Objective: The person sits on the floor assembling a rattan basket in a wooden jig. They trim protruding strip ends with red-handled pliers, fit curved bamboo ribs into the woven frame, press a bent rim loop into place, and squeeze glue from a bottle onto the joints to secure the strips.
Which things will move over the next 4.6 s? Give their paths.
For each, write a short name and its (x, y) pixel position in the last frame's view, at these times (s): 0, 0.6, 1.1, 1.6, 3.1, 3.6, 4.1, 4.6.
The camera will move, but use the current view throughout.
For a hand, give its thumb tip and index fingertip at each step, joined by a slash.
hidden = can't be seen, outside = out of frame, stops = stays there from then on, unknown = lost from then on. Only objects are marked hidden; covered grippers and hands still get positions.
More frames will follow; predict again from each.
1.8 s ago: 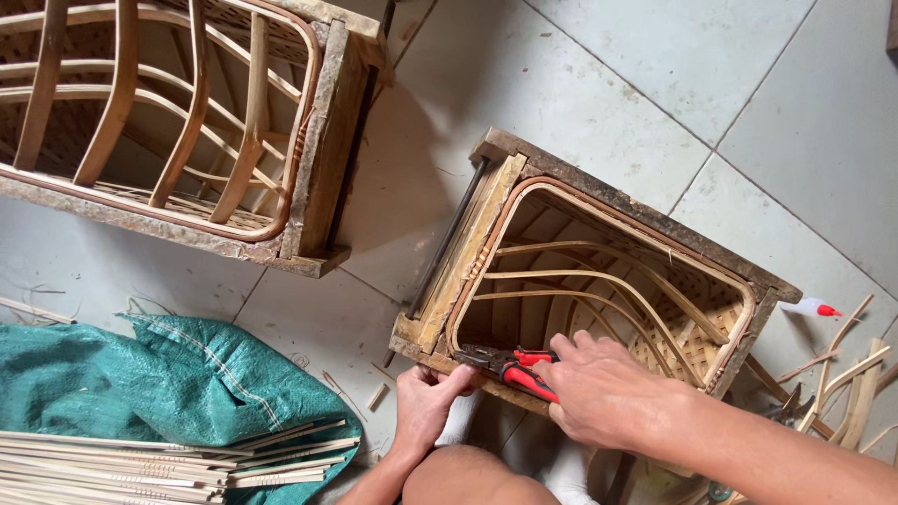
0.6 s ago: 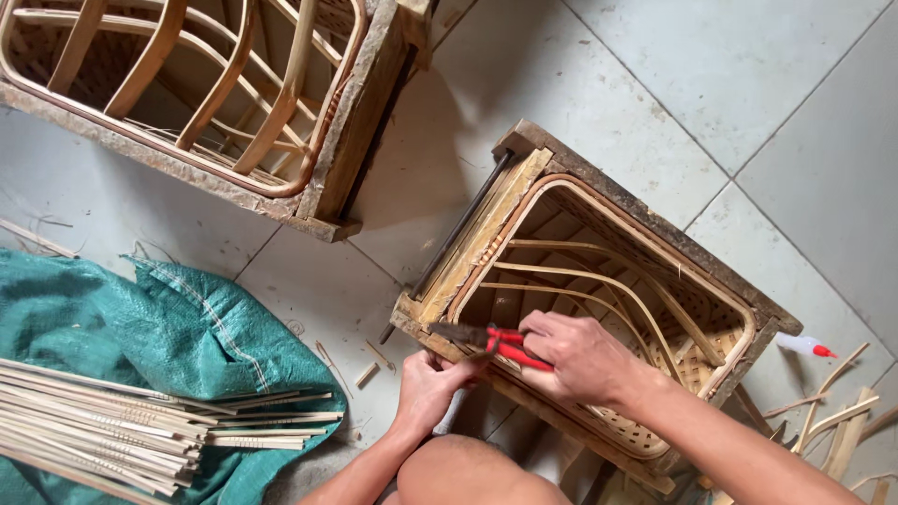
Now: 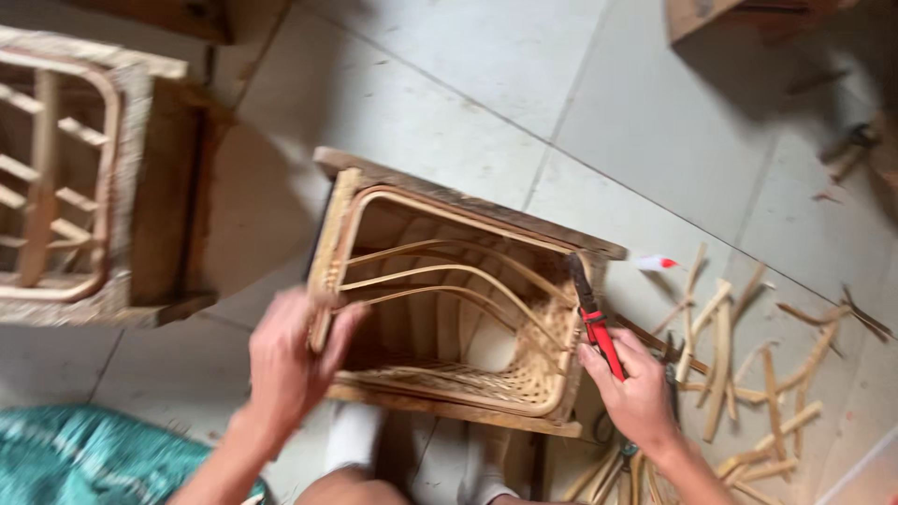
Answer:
woven basket in wooden jig: (456, 302) (467, 296) (426, 311) (444, 300) (444, 300) (444, 300) (444, 300) (452, 287)
red-handled pliers: (592, 320) (607, 308) (576, 394) (570, 363) stops
flat bamboo strip: hidden hidden (730, 366) (726, 344) (680, 407) (639, 401) hidden hidden
left hand: (359, 320)/(335, 315) (561, 258)/(522, 202) (532, 268)/(494, 210) (477, 305)/(488, 255) (424, 427)/(437, 374) (420, 429)/(443, 371) (436, 411)/(439, 376) (430, 394)/(429, 381)
right hand: (586, 354)/(589, 346) (611, 328)/(607, 334) (568, 391)/(578, 383) (716, 337)/(742, 338) (669, 422)/(668, 428) (623, 393)/(626, 390) (461, 410)/(458, 384) (461, 392)/(457, 386)

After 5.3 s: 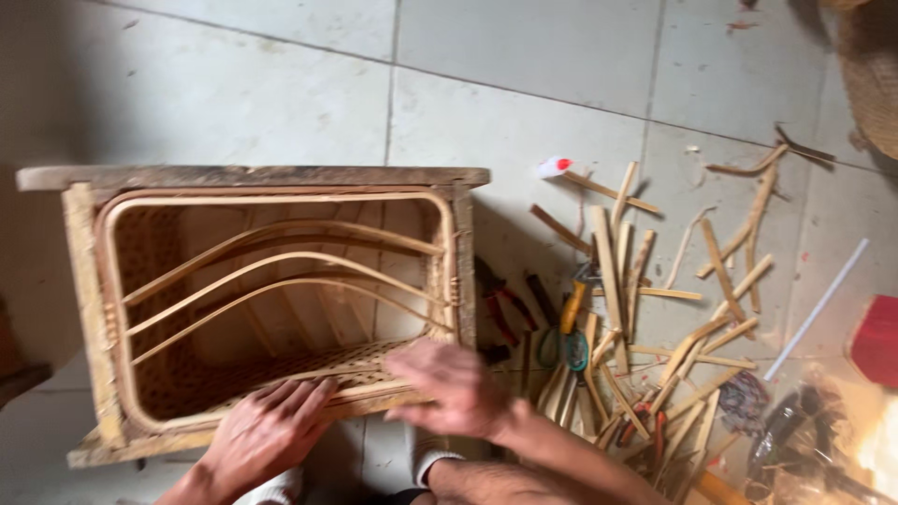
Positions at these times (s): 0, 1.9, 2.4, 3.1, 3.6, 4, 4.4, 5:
woven basket in wooden jig: (281, 306) (281, 306) (288, 276) (299, 292) (299, 292) (299, 292) (302, 282) (269, 301)
thin curved bamboo rib: hidden (422, 266) (429, 273) (437, 284) stops
bent bamboo strip: hidden hidden hidden hidden (664, 226) (410, 268) (396, 277) (531, 354)
left hand: (322, 423)/(330, 377) (367, 294)/(358, 254) (398, 196)/(352, 148) (354, 226)/(336, 148) (314, 425)/(316, 369) (339, 422)/(338, 364) (346, 403)/(356, 367) (233, 430)/(235, 419)
right hand: (394, 412)/(391, 361) (391, 201)/(391, 171) (402, 211)/(398, 183) (552, 244)/(556, 232) (655, 217)/(661, 213) (410, 225)/(418, 181) (387, 232)/(392, 194) (529, 362)/(531, 331)

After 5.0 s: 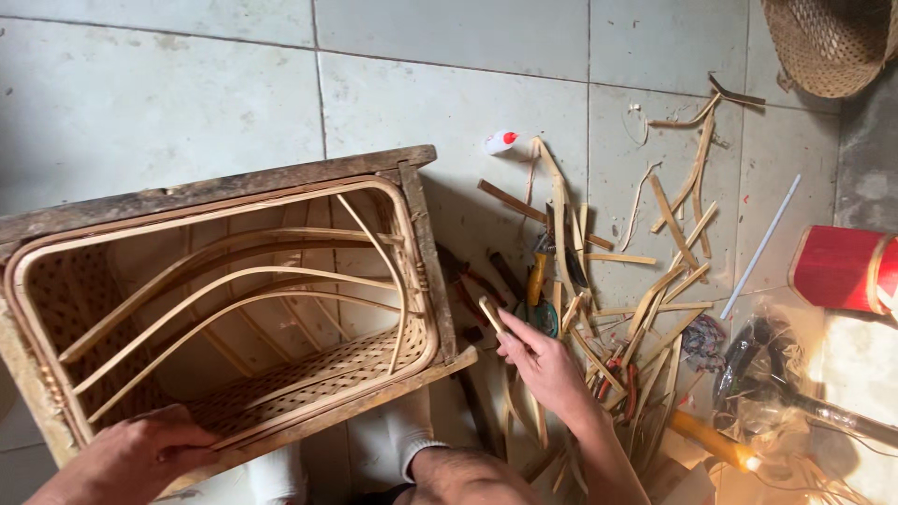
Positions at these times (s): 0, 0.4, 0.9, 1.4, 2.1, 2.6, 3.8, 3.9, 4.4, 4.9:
woven basket in wooden jig: (224, 320) (218, 323) (214, 319) (270, 292) (270, 292) (254, 307) (287, 291) (295, 290) (306, 285) (274, 290)
curved bamboo rib: hidden hidden hidden (575, 275) (349, 277) (342, 295) (356, 269) stops
curved bamboo rib: hidden hidden hidden hidden hidden hidden (541, 288) (418, 289) (316, 291) (304, 291)
left hand: (209, 458)/(210, 446) (180, 460)/(179, 442) (155, 460)/(155, 442) (294, 436)/(264, 377) (311, 408)/(299, 387) (266, 215)/(316, 162) (263, 447)/(250, 398) (279, 439)/(262, 389) (285, 435)/(271, 394) (215, 237)/(214, 176)
right hand: (502, 338)/(500, 307) (565, 236)/(570, 224) (560, 293)/(561, 290) (560, 239)/(551, 230) (321, 227)/(311, 190) (283, 224)/(278, 187) (553, 227)/(545, 225) (418, 233)/(418, 189) (287, 219)/(283, 181) (243, 226)/(233, 184)

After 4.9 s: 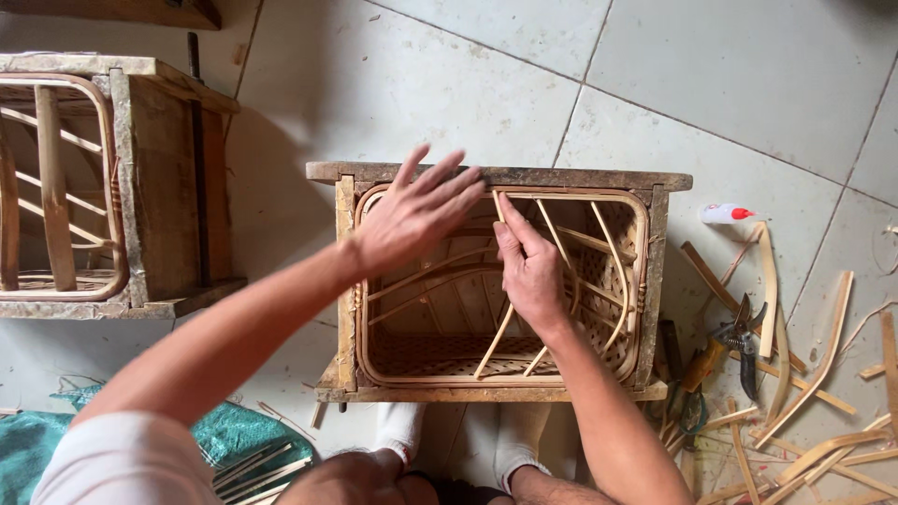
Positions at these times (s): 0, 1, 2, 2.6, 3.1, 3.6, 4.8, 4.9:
woven basket in wooden jig: (501, 283) (466, 290) (504, 281) (506, 282) (442, 282) (421, 272) stops
long bent bamboo strip: (828, 362) (828, 362) (454, 290) (459, 286) (510, 290) (823, 361) stops
left hand: (471, 221)/(504, 174) (448, 209)/(432, 166) (391, 401)/(394, 373) (395, 400)/(398, 370) (372, 408)/(378, 375) (344, 393)/(348, 358) stops
right hand: (490, 219)/(495, 181) (776, 389)/(782, 395) (455, 228)/(466, 189) (452, 224)/(459, 190) (531, 284)/(544, 242) (691, 466)/(690, 474) (678, 454)/(677, 452) (685, 463)/(676, 455)

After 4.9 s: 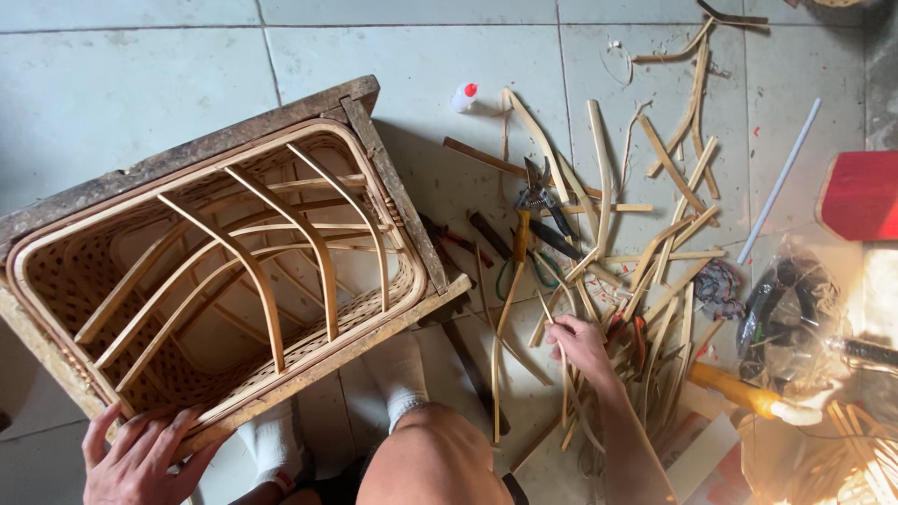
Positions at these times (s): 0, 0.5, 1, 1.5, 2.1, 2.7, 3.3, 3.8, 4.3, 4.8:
woven basket in wooden jig: (222, 281) (214, 279) (220, 282) (231, 274) (219, 278) (231, 282) (281, 239) (234, 246) (229, 250) (204, 258)
wide bent bamboo rib: (542, 143) (542, 143) (542, 143) (542, 143) (542, 143) (584, 87) (220, 267) (212, 280) (177, 295) (152, 273)
short narrow bamboo strip: (557, 337) (568, 274) (552, 288) hidden hidden hidden hidden hidden hidden hidden
angled bamboo strip: hidden (579, 200) (581, 203) (529, 249) (543, 225) hidden hidden hidden hidden hidden
left hand: (209, 443)/(186, 414) (210, 437)/(187, 409) (217, 435)/(191, 401) (223, 435)/(197, 403) (218, 433)/(196, 397) (228, 435)/(194, 408) (261, 412)/(235, 382) (193, 348)/(138, 311) (119, 231)/(119, 176) (117, 264)/(118, 210)
right hand: (544, 313)/(540, 312) (571, 240)/(587, 240) (577, 228)/(579, 227) (547, 175)/(550, 144) (532, 190)/(543, 171) (568, 38)/outside (131, 206)/(115, 162) (107, 222)/(90, 177) (23, 228)/(16, 188) (143, 271)/(119, 208)

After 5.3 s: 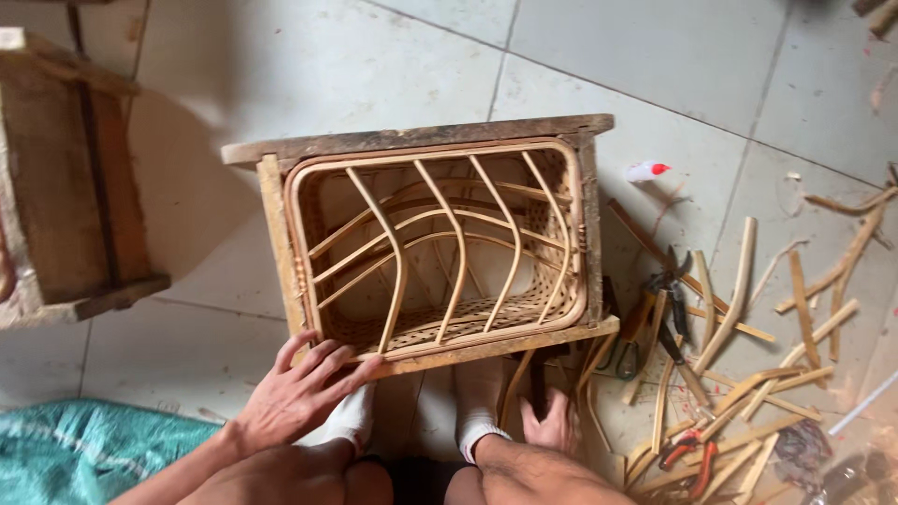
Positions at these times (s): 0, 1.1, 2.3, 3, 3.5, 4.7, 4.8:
woven basket in wooden jig: (435, 245) (449, 236) (440, 223) (400, 228) (416, 231) (435, 255) (437, 257)
dark hammer: (540, 382) (482, 377) (376, 248) (469, 172) (433, 165) (615, 214) (623, 224)
left hand: (338, 382)/(376, 351) (356, 372)/(388, 341) (300, 302)/(300, 276) (227, 162)/(228, 141) (218, 72)/(249, 72) (375, 84)/(344, 141) (371, 87)/(341, 145)
right hand: (514, 378)/(550, 362) (479, 389)/(460, 349) (353, 254)/(338, 222) (422, 167)/(417, 156) (394, 164)/(389, 139) (588, 175)/(581, 166) (608, 180)/(606, 166)

